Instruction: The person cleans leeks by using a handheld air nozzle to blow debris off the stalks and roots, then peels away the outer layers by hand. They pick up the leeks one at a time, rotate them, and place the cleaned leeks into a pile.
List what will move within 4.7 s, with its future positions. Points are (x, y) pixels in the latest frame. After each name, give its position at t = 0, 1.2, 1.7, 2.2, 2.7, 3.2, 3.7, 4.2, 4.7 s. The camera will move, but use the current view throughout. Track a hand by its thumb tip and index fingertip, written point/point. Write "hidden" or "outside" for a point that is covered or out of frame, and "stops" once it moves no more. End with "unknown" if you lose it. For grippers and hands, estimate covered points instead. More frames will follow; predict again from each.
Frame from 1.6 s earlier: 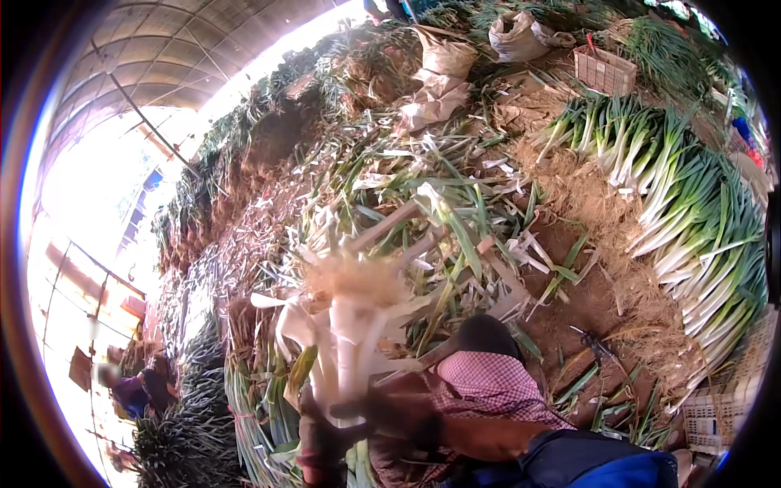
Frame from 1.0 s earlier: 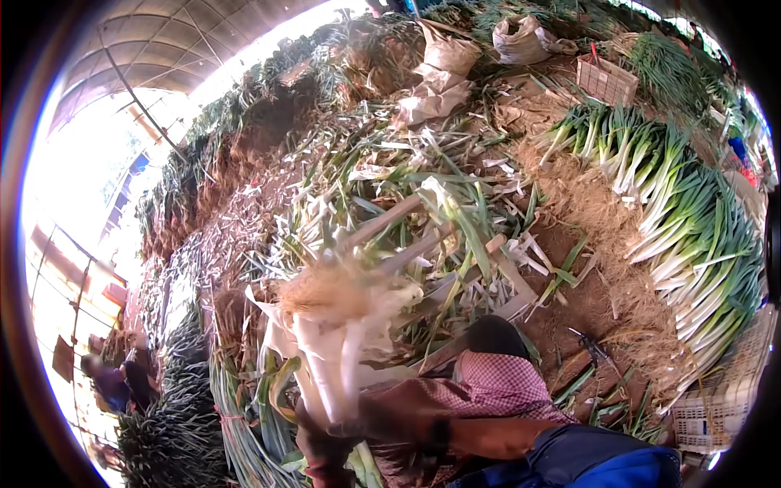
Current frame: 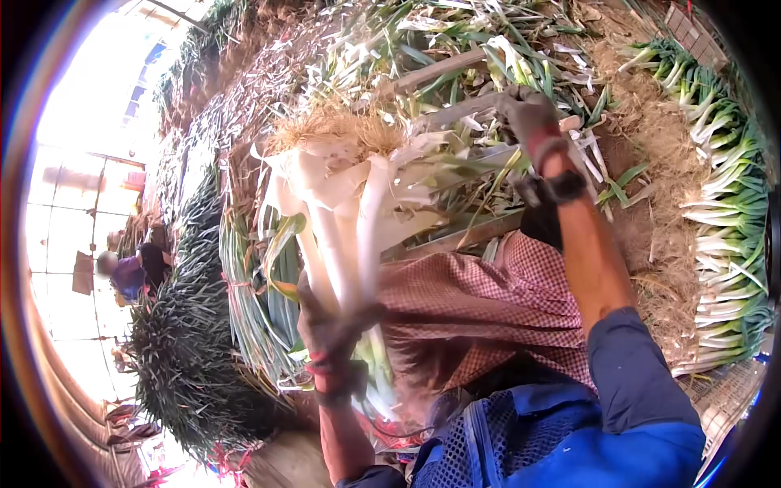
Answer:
bunch of white-stalked leeks: (344, 274) (355, 264) (367, 254) (366, 266) (396, 261) (413, 249) (356, 264) (356, 256) (346, 260)
handful of leek peelings: hidden hidden hidden hidden hidden hidden hidden (425, 174) (468, 106)
left hand: (380, 302)/(321, 262) (391, 298)/(323, 256) (402, 293)/(336, 247) (412, 291)/(332, 244) (417, 296)/(355, 238) (424, 286)/(377, 231) (387, 305)/(335, 247) (388, 296)/(343, 248) (367, 306)/(340, 254)
right hand: (481, 102)/(484, 108) (467, 42)/(478, 42) (471, 44)/(468, 19) (373, 182)/(356, 149) outside (425, 145)/(417, 115) (524, 110)/(530, 103) (393, 165)/(397, 148) (459, 111)/(432, 78)

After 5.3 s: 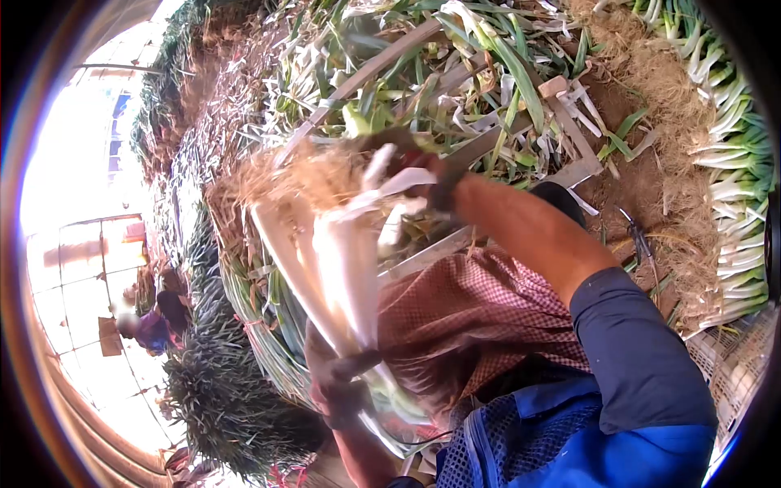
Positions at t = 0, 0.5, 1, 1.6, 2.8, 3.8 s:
bunch of white-stalked leeks: (342, 305) (322, 329) (323, 336) (324, 346) (341, 332) (408, 321)
handful of leek peelings: (384, 171) (424, 128) (411, 127) (386, 125) (386, 125) hidden
left hand: (373, 351)/(340, 294) (348, 371)/(327, 331) unknown
right hand: (366, 173)/(366, 162) (473, 129)/(468, 113) unknown

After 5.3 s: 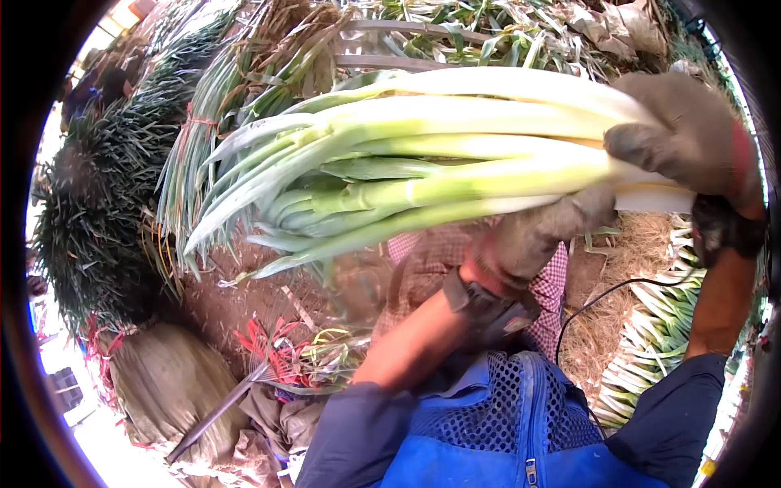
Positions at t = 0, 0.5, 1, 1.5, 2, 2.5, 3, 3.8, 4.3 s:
bunch of white-stalked leeks: (470, 152) (468, 201) (554, 198) (690, 233) (677, 357) (654, 346) (654, 346) hidden hidden
black air nozzle with metal tip: hidden hidden (566, 305) (566, 305) (566, 305) (566, 305) (566, 305) (550, 304) (589, 254)
clump of loose leek leaves: hidden hidden hidden hidden hidden hidden (575, 106) (573, 104) (580, 52)
left hand: (582, 199)/(598, 166) (528, 235)/(547, 237) (566, 210)/(591, 204) (702, 234)/(707, 232) (672, 305)/(680, 302) (509, 110)/(507, 118) (492, 142)/(479, 130) (547, 161)/(552, 138) (566, 11)/(562, 4)
right hand: (601, 139)/(619, 133) (583, 262)/(576, 208) (579, 232)/(566, 225) (705, 301)/(716, 289) (672, 353)/(665, 359) (568, 311)/(565, 310) (540, 296)/(540, 291) (545, 316)/(554, 310) (585, 270)/(581, 276)

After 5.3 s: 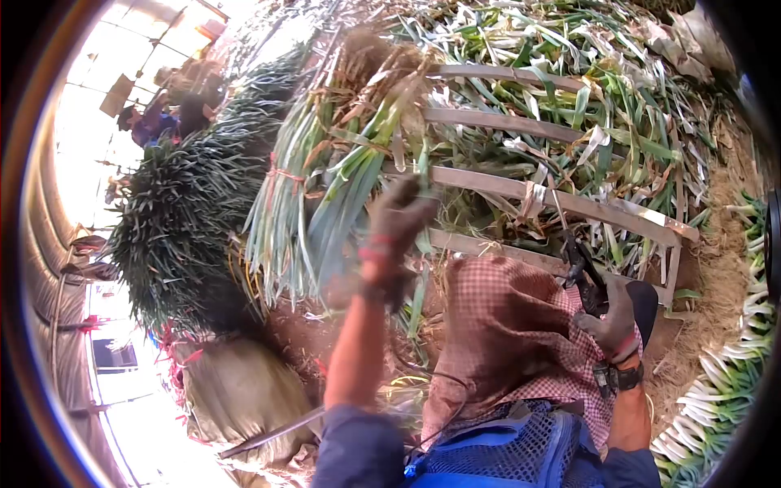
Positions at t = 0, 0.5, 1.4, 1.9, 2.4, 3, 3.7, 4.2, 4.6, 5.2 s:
black air nozzle with metal tip: (577, 256) (576, 251) (566, 257) (567, 258) (570, 261) (562, 268) (562, 267) stops
bunch of unpeeled leeks: (360, 159) (360, 159) (360, 159) (360, 159) (360, 159) (360, 159) (360, 159) (357, 139) (362, 142) (430, 175)
single long leek: hidden hidden hidden hidden hidden (367, 162) (439, 129) stops
left hand: (437, 193)/(428, 179) (459, 209)/(440, 210) (481, 212)/(457, 218) (484, 173)/(483, 182) (446, 102)/(439, 85) (358, 188)/(346, 184) (400, 157)/(389, 160) (367, 139)/(344, 134) (369, 142)/(345, 131) (395, 113)/(379, 120)
right hand: (578, 314)/(598, 268) (573, 295)/(592, 262) (573, 304)/(591, 271) (577, 306)/(594, 271) (578, 307)/(595, 273) (572, 311)/(589, 275) (574, 309)/(589, 274) (568, 304)/(583, 269) (567, 299)/(583, 268) (565, 298)/(580, 267)

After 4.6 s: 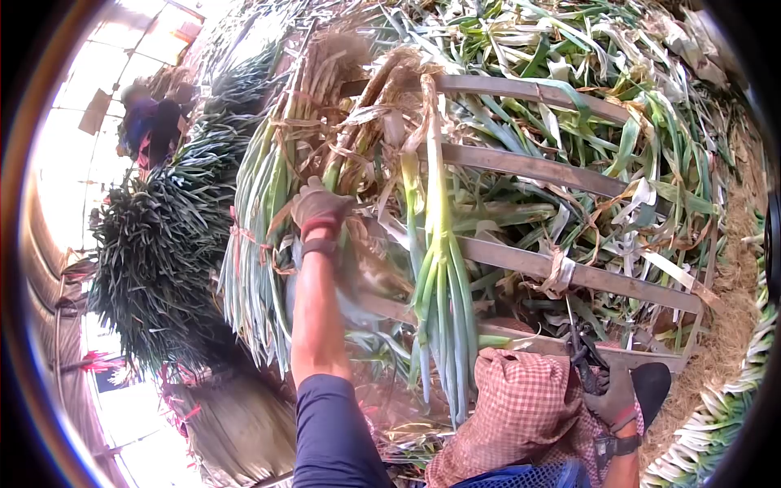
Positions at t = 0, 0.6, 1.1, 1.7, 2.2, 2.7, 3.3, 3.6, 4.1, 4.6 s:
black air nozzle with metal tip: (581, 350) (582, 350) (579, 346) (607, 377) (609, 449) (629, 423) (641, 354) (661, 284) (661, 342) (625, 440)
bunch of unpeeled leeks: (339, 183) (425, 230) (428, 220) (563, 260) (585, 329) (562, 288) stops
single long leek: (437, 226) (437, 226) (437, 226) hidden hidden (610, 406) (616, 348) (612, 308) (618, 332) (620, 376)
left hand: (346, 196)/(314, 181) (377, 170)/(356, 174) (382, 200)/(376, 201) (542, 250)/(518, 248) (630, 430)/(636, 395) (594, 399)/(590, 383) (603, 349)/(597, 340) (591, 323)/(594, 307) (607, 347)/(604, 309) (625, 373)/(615, 356)
right hand: (582, 394)/(604, 357) (581, 394)/(601, 357) (582, 391)/(600, 354) (601, 414)/(626, 381) (594, 482)/(640, 436) (618, 447)/(653, 404) (637, 386)/(661, 340) (664, 314)/(680, 270) (656, 375)/(667, 343) (615, 470)/(646, 426)

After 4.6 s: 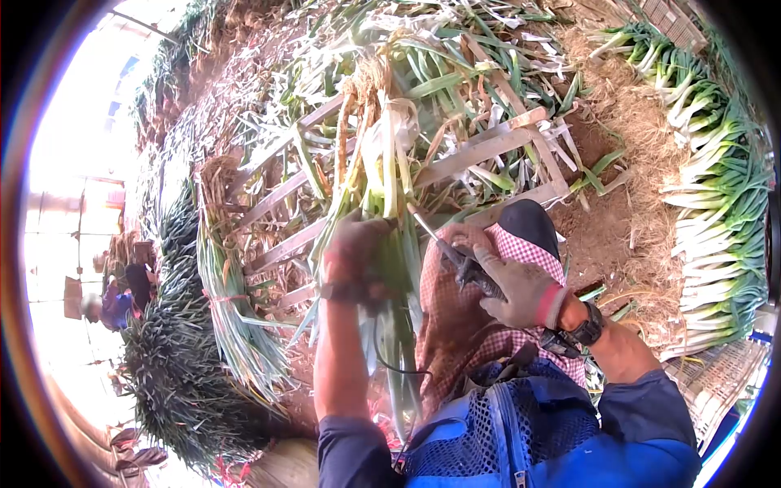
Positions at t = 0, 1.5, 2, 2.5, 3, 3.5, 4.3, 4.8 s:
black air nozzle with metal tip: (461, 262) (494, 163) (432, 247) (430, 262) (413, 205) (390, 151) (421, 211) (417, 195)
single long leek: (393, 220) (491, 237) (484, 238) stops
single long leek: hidden (370, 213) (370, 213) (381, 225) (383, 222) (388, 214) (380, 230) (397, 218)
left hand: (392, 215)/(388, 213) (454, 251)/(445, 244) (341, 214)/(334, 217) (380, 232)/(380, 232) (386, 231)/(364, 214) (394, 236)/(382, 230) (385, 232)/(380, 235) (412, 235)/(408, 233)
right hand: (488, 297)/(483, 241) (500, 192)/(511, 150) (456, 277)/(451, 222) (458, 291)/(441, 236) (433, 226)/(420, 183) (410, 171)/(399, 133) (440, 236)/(426, 188) (438, 215)/(421, 169)

